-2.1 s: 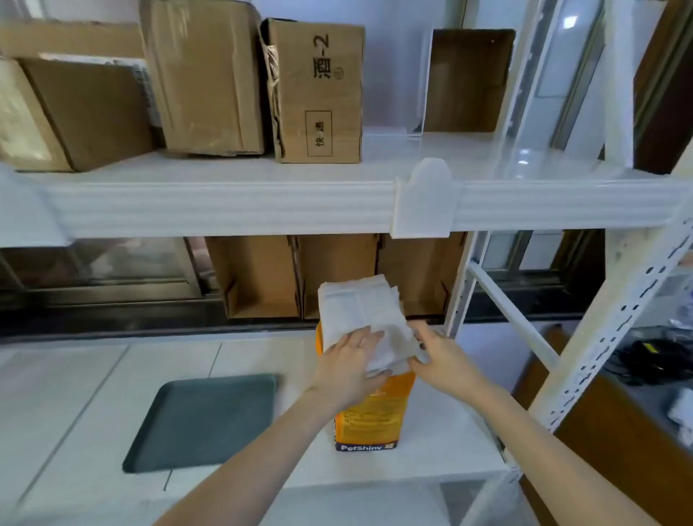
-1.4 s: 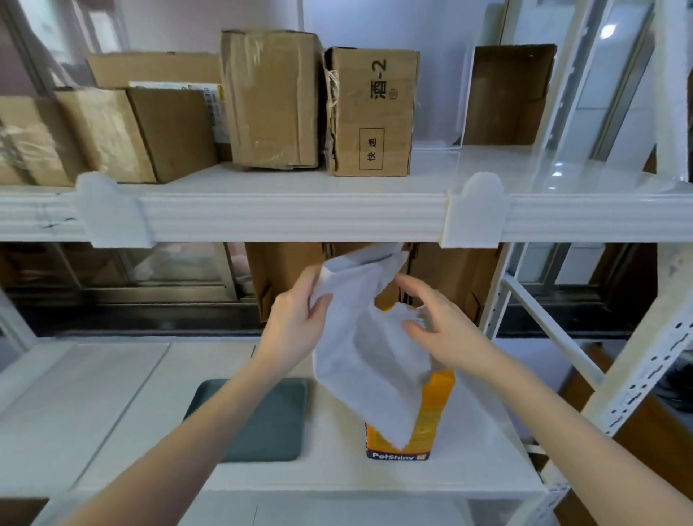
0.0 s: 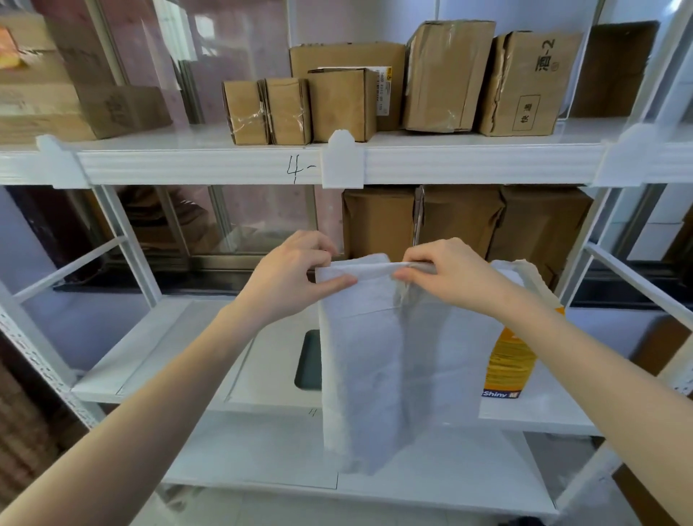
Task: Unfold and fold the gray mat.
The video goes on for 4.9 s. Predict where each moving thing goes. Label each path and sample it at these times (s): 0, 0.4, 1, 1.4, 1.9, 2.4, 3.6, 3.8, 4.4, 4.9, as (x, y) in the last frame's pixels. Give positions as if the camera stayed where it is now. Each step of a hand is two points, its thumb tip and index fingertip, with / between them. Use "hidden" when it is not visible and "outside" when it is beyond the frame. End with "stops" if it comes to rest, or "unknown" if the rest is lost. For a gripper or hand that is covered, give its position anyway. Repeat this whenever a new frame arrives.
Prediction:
gray mat with white border: (395, 358) (328, 365) (491, 430) (404, 413) (354, 378) (366, 351) (384, 352) (370, 374) (384, 353) (384, 319)
left hand: (353, 278)/(323, 287) (324, 253)/(313, 267) (438, 298)/(409, 297) (396, 317)/(380, 313) (335, 262)/(350, 273) (340, 242)/(355, 249) (382, 287)/(381, 300) (388, 230)/(415, 245) (338, 217)/(343, 222) (319, 210)/(327, 203)
right hand: (391, 268)/(410, 279) (448, 294)/(463, 301) (387, 258)/(424, 271) (394, 279)/(428, 276) (446, 289)/(430, 296) (466, 272)/(454, 284) (473, 288)/(475, 291) (426, 251)/(436, 247) (384, 307)/(393, 300) (420, 297)/(414, 287)

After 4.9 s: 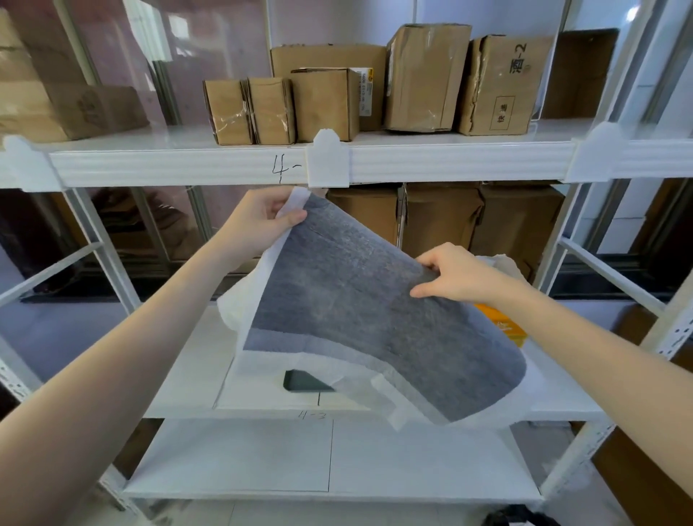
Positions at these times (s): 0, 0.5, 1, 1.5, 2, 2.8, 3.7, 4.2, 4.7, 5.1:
gray mat with white border: (374, 314) (420, 335) (376, 329) (385, 333) (365, 317) (344, 319) (380, 312) (359, 303) (348, 341) (353, 323)
left hand: (307, 209)/(314, 202) (356, 249)/(346, 196) (354, 283)/(330, 272) (361, 278)/(350, 280) (337, 256)/(324, 269) (361, 257)/(353, 237) (338, 254)/(330, 245) (320, 222)/(311, 206) (298, 268)/(306, 255) (300, 304)/(292, 280)
right hand: (408, 292)/(402, 283) (396, 290)/(415, 275) (425, 280)/(441, 281) (407, 272)/(417, 276) (425, 261)/(430, 266) (374, 277)/(372, 232) (367, 258)/(380, 261) (393, 297)/(397, 289) (384, 306)/(387, 297) (392, 275)/(404, 271)

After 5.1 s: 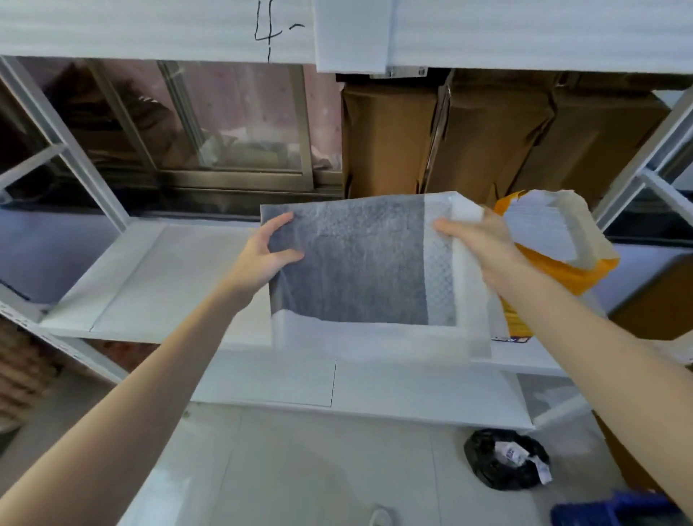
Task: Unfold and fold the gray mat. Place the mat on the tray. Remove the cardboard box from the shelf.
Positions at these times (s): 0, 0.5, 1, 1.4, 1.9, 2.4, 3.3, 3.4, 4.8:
gray mat with white border: (370, 273) (365, 283) (363, 277) (356, 288) (352, 293) (349, 298) stops
left hand: (303, 247)/(293, 214) (310, 263)/(313, 254) (310, 273)/(317, 264) (307, 287)/(309, 271) (330, 310)/(329, 293) (335, 295)/(337, 269) (347, 171)/(372, 93) (346, 128)/(374, 26) outside
right hand: (429, 218)/(444, 211) (414, 251)/(425, 236) (412, 248)/(424, 225) (412, 269)/(415, 244) (374, 306)/(373, 285) (378, 291)/(375, 263) (403, 172)/(394, 84) (396, 137)/(388, 29) outside

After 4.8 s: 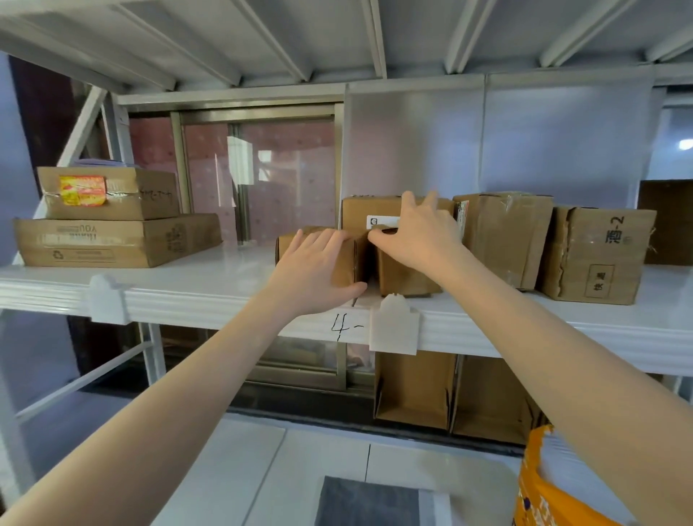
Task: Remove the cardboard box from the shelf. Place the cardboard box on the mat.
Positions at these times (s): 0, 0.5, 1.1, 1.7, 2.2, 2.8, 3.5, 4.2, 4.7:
small plain cardboard box: (409, 266) (401, 255) outside (383, 503) (401, 460) (407, 463) (390, 492) (384, 522) (388, 522)
left hand: (368, 279)/(353, 231) (337, 302)/(304, 210) outside/(353, 452) (373, 525)/(362, 462) (388, 513)/(379, 440) (408, 475)/(381, 431) (371, 492)/(354, 439) (369, 516)/(358, 488) (398, 505)/(397, 473)
right hand: (373, 226)/(406, 201) (450, 226)/(453, 201) outside/(375, 489) (453, 514)/(445, 458) (420, 500)/(421, 424) (399, 498)/(400, 413) (466, 451)/(463, 437) (447, 503)/(445, 488) (445, 484)/(439, 467)

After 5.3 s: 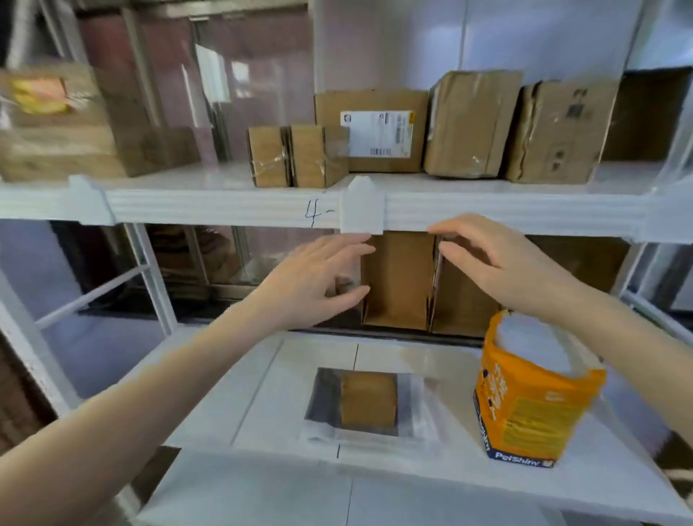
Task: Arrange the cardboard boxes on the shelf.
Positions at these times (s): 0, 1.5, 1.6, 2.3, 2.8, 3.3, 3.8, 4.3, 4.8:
small cardboard box marked 4-4-4004: (270, 156) (209, 147) (195, 149) outside outside outside outside stops
small cardboard box with large white shipping label: (318, 155) (295, 155) (284, 146) (162, 95) (64, 130) (59, 114) (4, 97) outside (5, 131)
left hand: (368, 287)/(374, 247) (229, 140)/(225, 113) (215, 140)/(213, 110) (25, 152)/outside outside outside outside outside outside
right hand: (440, 244)/(421, 225) (277, 136)/(304, 116) (270, 124)/(294, 105) (151, 62)/(166, 50) (35, 101)/(54, 91) (26, 86)/(35, 72) outside outside outside

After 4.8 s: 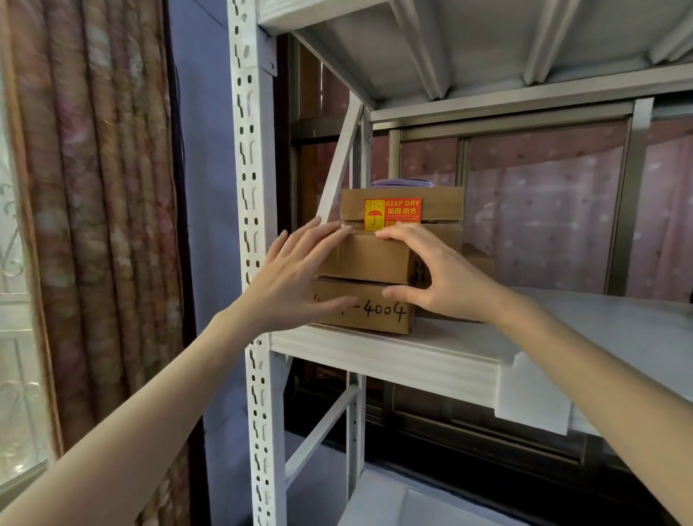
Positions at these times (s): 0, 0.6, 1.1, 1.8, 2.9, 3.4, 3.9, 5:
small cardboard box with large white shipping label: (366, 256) (366, 259) (366, 259) (479, 191) (454, 305) stops
left hand: (359, 296)/(350, 223) (355, 311)/(345, 218) (398, 306)/(381, 201) (502, 222)/(483, 127) (434, 264)/(420, 246) outside outside outside
right hand: (379, 287)/(373, 231) (398, 301)/(393, 214) (506, 332)/(501, 223) (511, 244)/(562, 127) (514, 313)/(553, 236) outside outside outside

